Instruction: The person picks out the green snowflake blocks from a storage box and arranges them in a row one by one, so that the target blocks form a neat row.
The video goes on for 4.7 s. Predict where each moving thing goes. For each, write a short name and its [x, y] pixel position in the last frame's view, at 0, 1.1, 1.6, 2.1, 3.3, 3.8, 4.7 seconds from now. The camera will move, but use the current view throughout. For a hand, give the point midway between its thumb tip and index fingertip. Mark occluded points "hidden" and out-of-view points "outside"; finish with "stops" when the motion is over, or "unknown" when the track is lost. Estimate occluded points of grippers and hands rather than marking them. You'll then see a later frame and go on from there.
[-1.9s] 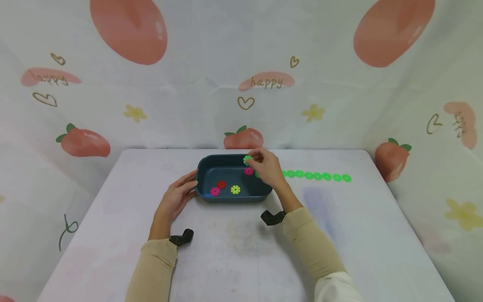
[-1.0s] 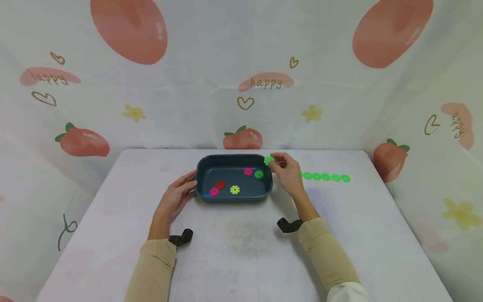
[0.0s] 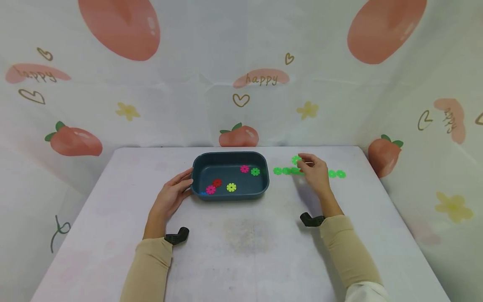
green snowflake block: [296, 159] [342, 167] [350, 172] stops
right hand: [297, 158] [346, 165] [353, 170] [356, 172] [310, 155] unknown

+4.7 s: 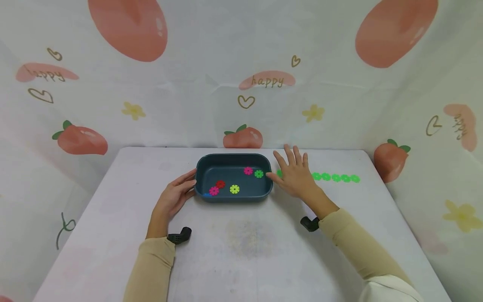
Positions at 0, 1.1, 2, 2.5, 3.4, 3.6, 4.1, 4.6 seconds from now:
green snowflake block: [259, 174] hidden hidden hidden [238, 176] stops

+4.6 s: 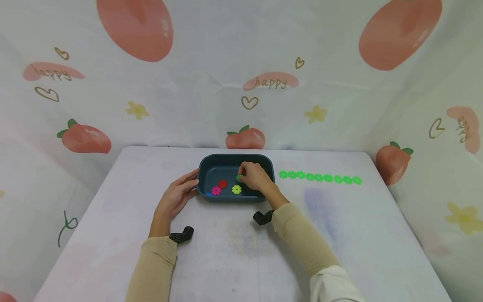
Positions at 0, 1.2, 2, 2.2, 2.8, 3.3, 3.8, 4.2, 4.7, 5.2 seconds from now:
green snowflake block: [240, 178] [255, 165] [276, 165] [282, 166] [300, 168] [322, 169] [345, 170] [355, 174] [367, 176] [367, 179]
right hand: [236, 179] [253, 165] [274, 163] [280, 164] [300, 167] [325, 169] [349, 169] [359, 172] [372, 175] [373, 180]

